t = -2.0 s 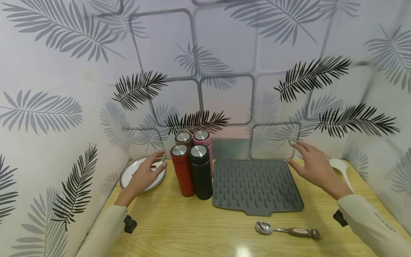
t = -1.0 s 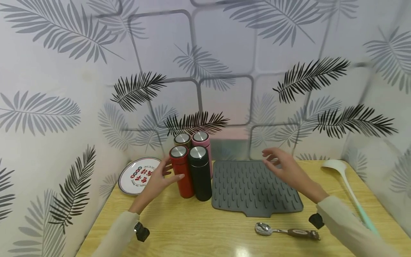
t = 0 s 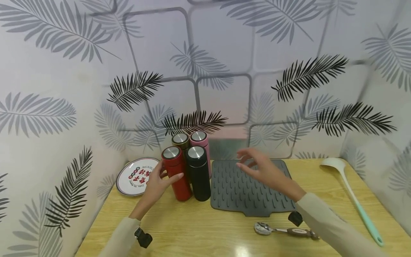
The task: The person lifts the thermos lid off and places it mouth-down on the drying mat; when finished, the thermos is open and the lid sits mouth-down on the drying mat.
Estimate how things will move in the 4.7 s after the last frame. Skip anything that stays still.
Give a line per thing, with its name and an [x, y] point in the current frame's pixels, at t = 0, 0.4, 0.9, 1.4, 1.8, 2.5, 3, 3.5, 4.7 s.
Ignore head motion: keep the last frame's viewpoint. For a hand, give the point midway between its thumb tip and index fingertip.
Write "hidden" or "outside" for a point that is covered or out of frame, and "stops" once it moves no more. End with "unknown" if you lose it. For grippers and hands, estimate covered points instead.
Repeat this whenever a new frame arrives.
red thermos body: [178, 178] [167, 172] [186, 187] [199, 194] [202, 192] [196, 198] stops
red thermos lid: [171, 155] [160, 147] [189, 155] [217, 168] [226, 179] [228, 189] stops
left hand: [180, 162] [171, 157] [192, 166] [211, 176] [214, 183] [217, 187] stops
right hand: [235, 157] [233, 160] [224, 161] [227, 160] [226, 168] [228, 179] [229, 186] [231, 169] [228, 184]

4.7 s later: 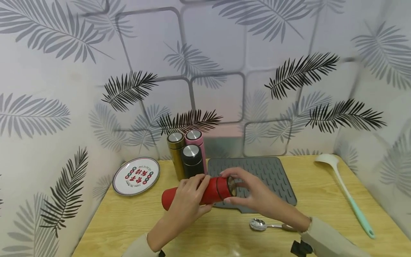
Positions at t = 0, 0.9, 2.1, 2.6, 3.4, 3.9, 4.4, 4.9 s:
right hand: [223, 182] [227, 175] [225, 174] [226, 176] [221, 184] [225, 175] [225, 180] [222, 183]

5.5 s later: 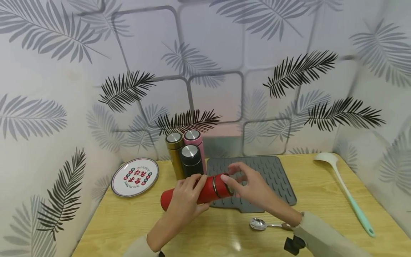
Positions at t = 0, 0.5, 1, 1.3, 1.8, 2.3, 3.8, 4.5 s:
red thermos body: [189, 194] [188, 195] [189, 196] [190, 197] [189, 195] [188, 195] [166, 175] [166, 174]
red thermos lid: [223, 186] [221, 187] [222, 187] [223, 187] [224, 188] [221, 185] [264, 153] [272, 150]
left hand: [211, 185] [209, 187] [210, 187] [211, 187] [211, 188] [208, 185] [170, 158] [168, 158]
right hand: [224, 169] [221, 176] [219, 182] [222, 174] [225, 178] [221, 180] [261, 147] [266, 146]

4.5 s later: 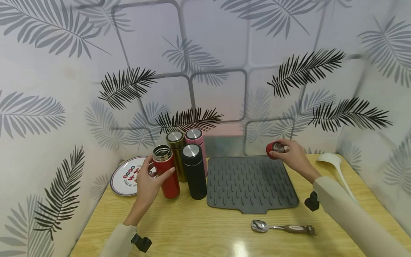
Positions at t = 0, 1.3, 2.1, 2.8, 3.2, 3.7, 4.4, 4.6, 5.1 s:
red thermos lid: [275, 150] [271, 158] stops
left hand: [169, 157] [170, 160] [169, 162] [170, 161] [164, 164] [184, 172] [194, 168] [195, 166] [197, 163]
right hand: [268, 146] [265, 155] [262, 156] stops

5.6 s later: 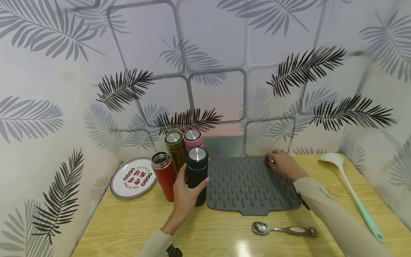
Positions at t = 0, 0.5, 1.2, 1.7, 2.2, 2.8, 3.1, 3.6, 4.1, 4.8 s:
black thermos body: [198, 183] [200, 185] [204, 192] [203, 199] [204, 200] [199, 204] stops
black thermos lid: [198, 157] [205, 158] [221, 172] [235, 186] [240, 192] [232, 197] [232, 193] [235, 194] [230, 194] [235, 194]
left hand: [200, 167] [205, 169] [211, 180] [217, 189] [220, 191] [217, 194] stops
right hand: [263, 158] [260, 155] [250, 153] [238, 171] [236, 179] [231, 191] [232, 177] [235, 175] [228, 185] [233, 177]

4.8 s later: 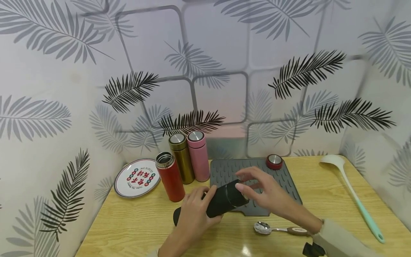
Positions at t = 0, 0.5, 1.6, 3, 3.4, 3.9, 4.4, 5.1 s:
right hand: [236, 177] [236, 183] [236, 178] [237, 171] [233, 178] [232, 186] [235, 176] [232, 184]

